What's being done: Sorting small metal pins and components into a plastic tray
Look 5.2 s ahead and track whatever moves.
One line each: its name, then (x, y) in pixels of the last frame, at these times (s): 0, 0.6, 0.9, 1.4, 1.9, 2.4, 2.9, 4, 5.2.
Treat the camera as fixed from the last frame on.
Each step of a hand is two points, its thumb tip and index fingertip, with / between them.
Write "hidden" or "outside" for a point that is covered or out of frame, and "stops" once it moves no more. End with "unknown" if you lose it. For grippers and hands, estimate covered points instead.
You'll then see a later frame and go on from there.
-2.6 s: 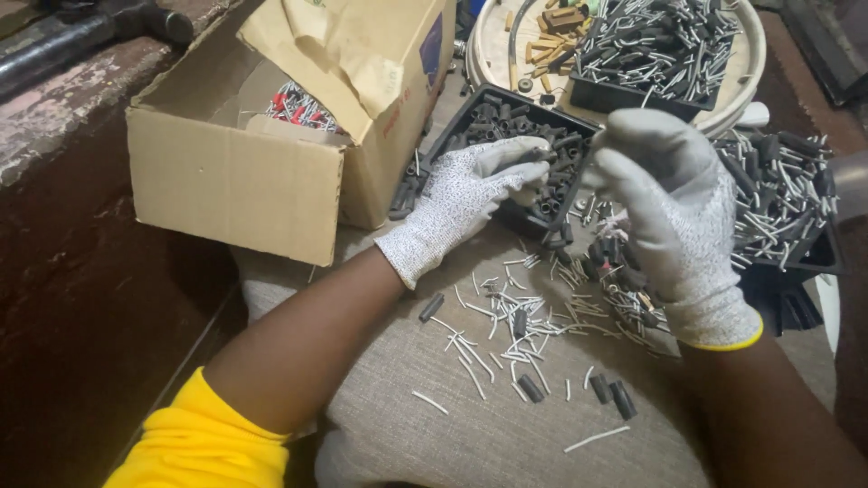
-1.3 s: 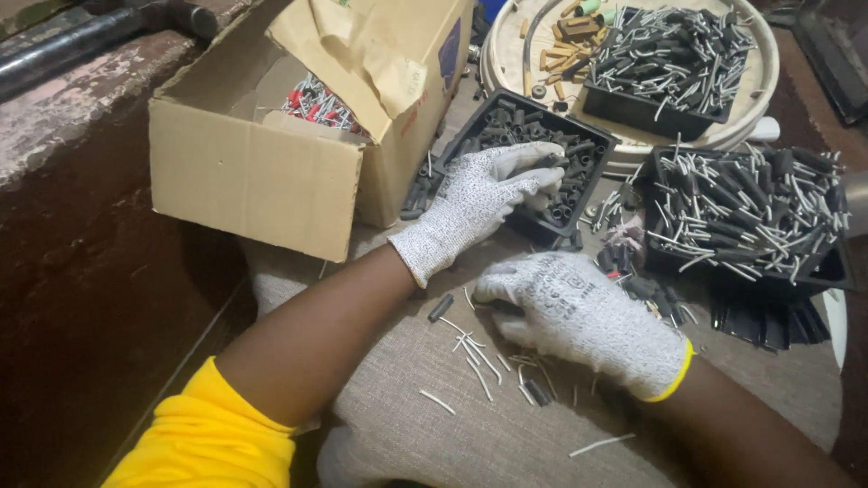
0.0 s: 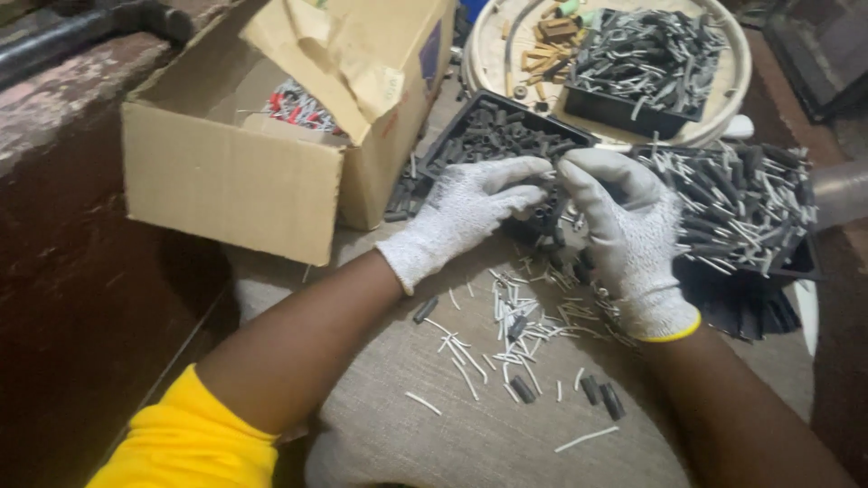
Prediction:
short black rubber sleeve: hidden hidden hidden hidden hidden (555, 183) (546, 196) (800, 138) hidden
left hand: (543, 195)/(554, 167) (544, 198)/(550, 169) (547, 193)/(553, 166) (552, 192)/(558, 157) (555, 198)/(558, 160) (550, 189)/(555, 151) (544, 194)/(549, 156) (538, 170)/(533, 125) (505, 141)/(495, 104)
right hand: (557, 163)/(567, 150) (556, 175)/(565, 168) (556, 171)/(564, 162) (569, 157)/(572, 156) (563, 165)/(558, 165) (570, 160)/(566, 149) (567, 205)/(562, 180) (804, 136)/(828, 136) (812, 231)/(809, 243)

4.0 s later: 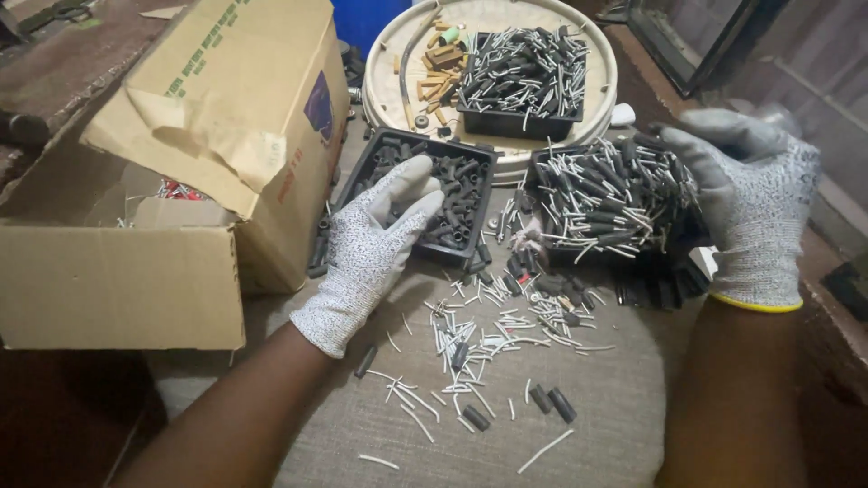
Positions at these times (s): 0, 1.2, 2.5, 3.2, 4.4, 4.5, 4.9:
left hand: (439, 203)/(427, 160) (403, 181)/(388, 146) (393, 167)/(382, 139) (426, 203)/(406, 156) (403, 183)/(395, 147) (405, 185)/(395, 145) (423, 200)/(417, 166)
right hand: (659, 128)/(678, 124) (690, 208)/(692, 218) (464, 177)/(451, 168) (362, 211)/(370, 190) (483, 351)/(462, 348) (491, 331)/(479, 331) (493, 343)/(444, 347)

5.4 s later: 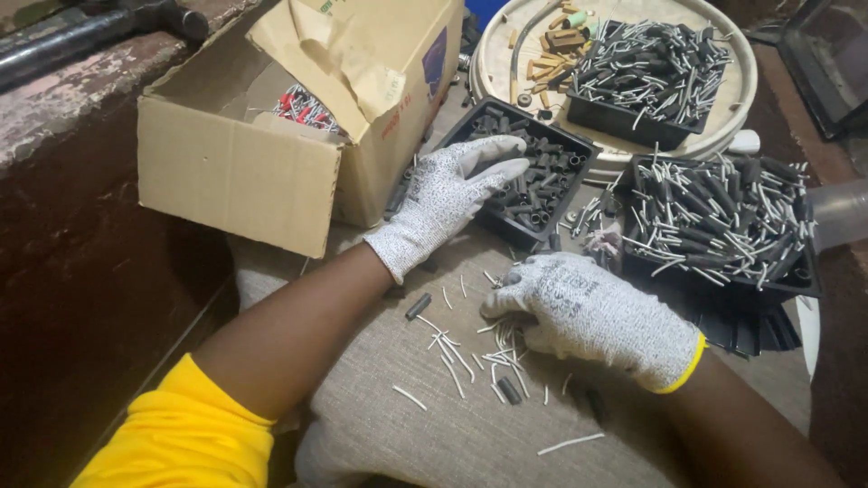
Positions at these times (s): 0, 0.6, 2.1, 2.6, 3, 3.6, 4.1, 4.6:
short black rubber sleeve: hidden hidden (511, 165) hidden hidden hidden (553, 195) hidden
left hand: (528, 166)/(523, 138) (532, 179)/(534, 145) (518, 180)/(515, 163) (518, 184)/(526, 160) (519, 162)/(529, 128) (530, 165)/(538, 132) (540, 209)/(555, 176) (508, 216)/(523, 195)
right hand: (533, 326)/(488, 311) (516, 258)/(510, 251) (516, 221)/(539, 134) (561, 283)/(546, 274) (546, 316)/(518, 304) (539, 259)/(530, 250) (574, 201)/(575, 182) (567, 219)/(571, 206)

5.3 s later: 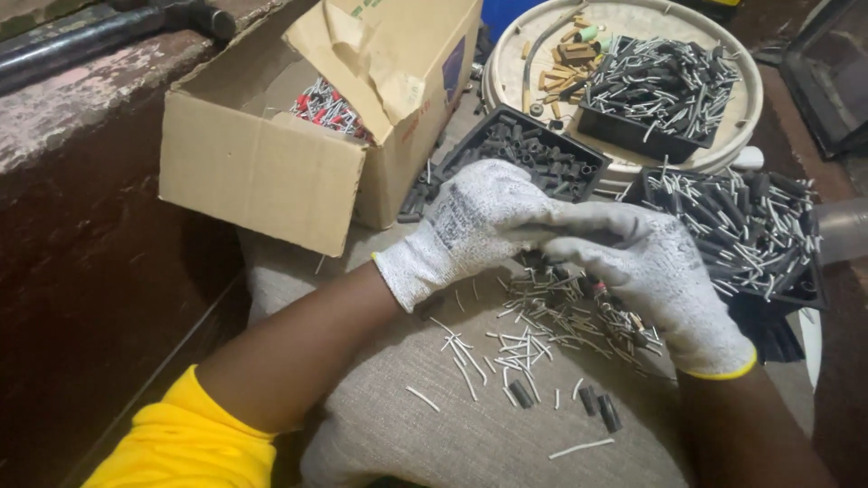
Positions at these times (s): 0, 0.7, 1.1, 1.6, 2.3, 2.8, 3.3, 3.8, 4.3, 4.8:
short black rubber sleeve: hidden hidden hidden hidden hidden (590, 190) (589, 195) (558, 211) (550, 192) (516, 170)
left hand: (561, 228)/(568, 209) (534, 188)/(530, 180) (427, 98)/(435, 64) (393, 74)/(440, 53) (401, 77)/(455, 49) (541, 219)/(552, 160) (554, 196)/(559, 154) (553, 233)/(560, 164) (559, 210)/(558, 177) (521, 184)/(531, 163)
right hand: (557, 257)/(553, 219) (591, 175)/(590, 159) (554, 44)/(583, 34) (434, 251)/(388, 221) (420, 262)/(426, 250) (570, 200)/(596, 159) (564, 202)/(584, 177) (555, 225)/(563, 193) (532, 238)/(538, 179) (554, 276)/(537, 260)

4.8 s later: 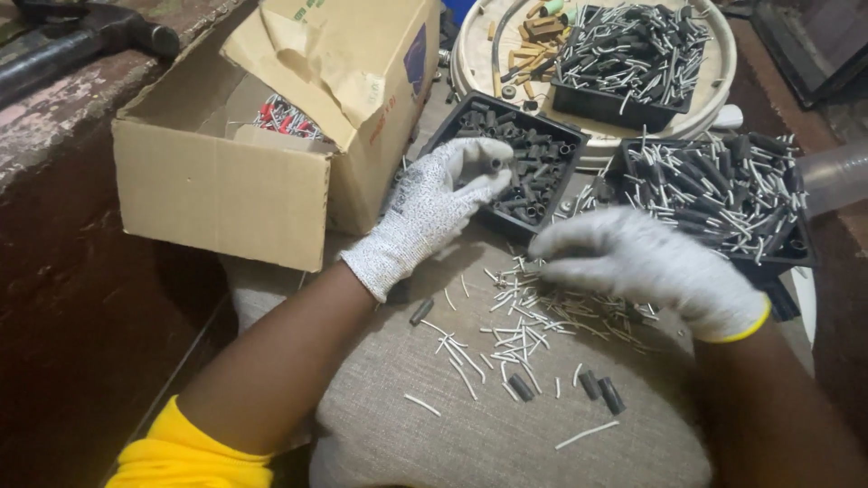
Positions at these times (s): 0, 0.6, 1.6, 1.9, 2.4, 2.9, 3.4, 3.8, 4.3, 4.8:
short black rubber sleeve: (496, 164) (520, 205) (528, 224) (530, 216) (520, 195) (516, 195) (520, 204) (513, 195) stops
thin white wire pin: hidden hidden (544, 224) (537, 232) (540, 187) (535, 197) hidden hidden hidden hidden
left hand: (503, 178)/(512, 155) (531, 210)/(534, 184) (526, 231)/(538, 198) (530, 226)/(545, 197) (520, 210)/(535, 175) (517, 209)/(530, 175) (514, 212)/(532, 179) (507, 206)/(524, 174) (508, 207)/(524, 173) (511, 213)/(526, 178)
right hand: (547, 269)/(528, 253) (560, 283)/(543, 280) (549, 248)/(534, 246) (574, 230)/(556, 218) (570, 203)/(560, 184) (554, 204)/(554, 187) (549, 223)/(541, 202) (565, 233)/(550, 197) (552, 283)/(541, 272) (532, 296)/(522, 285)

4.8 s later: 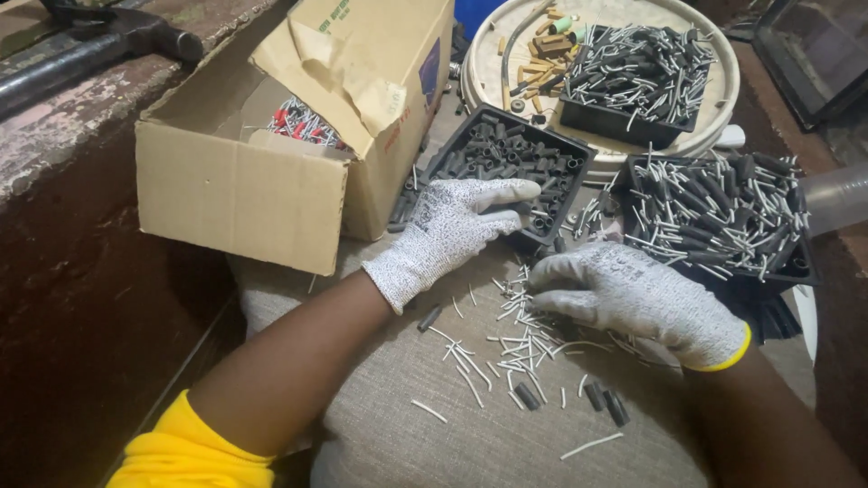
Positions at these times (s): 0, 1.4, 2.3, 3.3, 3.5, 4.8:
right hand: (539, 305)/(528, 294) (555, 219)/(577, 197) (559, 229)/(553, 215) (552, 206)/(539, 209) (544, 228)/(540, 207) (531, 308)/(497, 293)

